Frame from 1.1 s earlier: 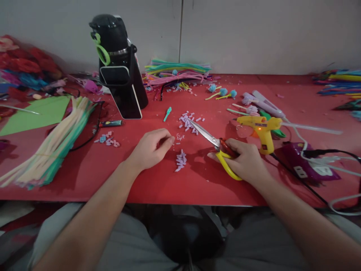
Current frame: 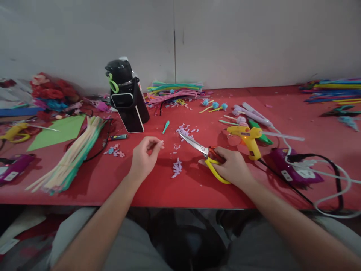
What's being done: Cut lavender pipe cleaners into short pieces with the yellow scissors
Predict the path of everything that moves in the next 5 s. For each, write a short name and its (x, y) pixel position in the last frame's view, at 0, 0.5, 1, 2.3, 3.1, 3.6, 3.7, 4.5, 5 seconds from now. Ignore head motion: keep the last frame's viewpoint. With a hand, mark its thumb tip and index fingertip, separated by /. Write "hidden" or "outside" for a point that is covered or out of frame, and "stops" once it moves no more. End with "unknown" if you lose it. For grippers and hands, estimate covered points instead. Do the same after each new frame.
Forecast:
yellow-handled scissors: (206, 152) (202, 152) (198, 157) stops
left hand: (125, 137)/(123, 138) (131, 137)/(130, 140) (131, 139)/(131, 149) (131, 140)/(131, 149) (131, 140)/(130, 151) stops
right hand: (164, 156)/(185, 158) (163, 158)/(185, 159) (162, 164)/(182, 161) stops

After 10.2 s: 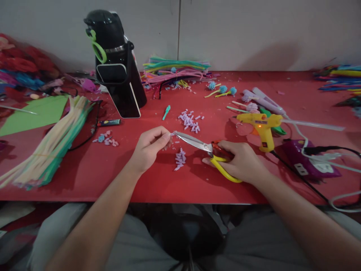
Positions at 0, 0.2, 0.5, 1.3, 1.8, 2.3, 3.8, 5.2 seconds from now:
left hand: (134, 129)/(133, 139) (134, 130)/(133, 139) (134, 130)/(133, 140) (135, 130)/(133, 141) (134, 130)/(132, 141) (134, 130)/(133, 141) (134, 131)/(127, 145) (131, 127)/(126, 141)

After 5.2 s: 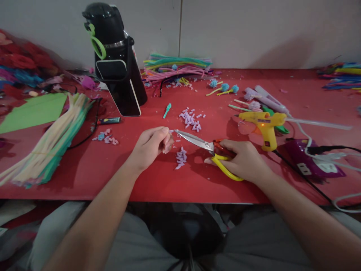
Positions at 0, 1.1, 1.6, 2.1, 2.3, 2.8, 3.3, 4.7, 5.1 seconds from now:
short lavender pipe cleaner piece: (172, 131) (174, 134) (173, 135) (174, 135) (174, 134) (174, 134) (173, 134) (172, 134) (171, 139)
left hand: (132, 125)/(127, 140) (135, 127)/(128, 142) (134, 129)/(128, 144) (134, 128)/(130, 144) (134, 128)/(133, 143) (134, 128)/(133, 143) (134, 128)/(134, 143) (134, 130)/(132, 143) (134, 135)/(130, 146)

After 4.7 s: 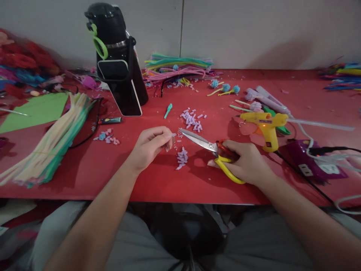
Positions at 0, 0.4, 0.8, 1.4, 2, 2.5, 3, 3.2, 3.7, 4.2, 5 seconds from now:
yellow-handled scissors: (214, 148) (215, 147) (226, 141) (227, 144) (267, 142) (272, 145) (266, 145) (254, 144) (222, 140) (209, 139) (204, 140)
short lavender pipe cleaner piece: (174, 135) (172, 139) (175, 157) hidden hidden hidden hidden hidden hidden hidden hidden
short lavender pipe cleaner piece: hidden hidden hidden hidden hidden hidden (195, 130) (185, 124) (184, 131) (171, 125) (169, 127)
left hand: (135, 130)/(133, 143) (135, 136)/(131, 146) (134, 145)/(131, 149) (141, 150)/(145, 147) (139, 156)/(141, 154) (150, 119)/(147, 120) (138, 120)/(136, 123) (130, 124)/(131, 119) (139, 122)/(134, 131) (136, 115)/(135, 131) (139, 119)/(135, 133)
right hand: (172, 157)/(195, 154) (172, 158)/(193, 154) (176, 148)/(197, 149) (173, 149)/(192, 149) (194, 145)/(222, 146) (200, 147)/(227, 149) (198, 149)/(220, 150) (190, 151)/(214, 149) (177, 148)/(193, 147) (171, 148)/(192, 147) (171, 148)/(195, 148)

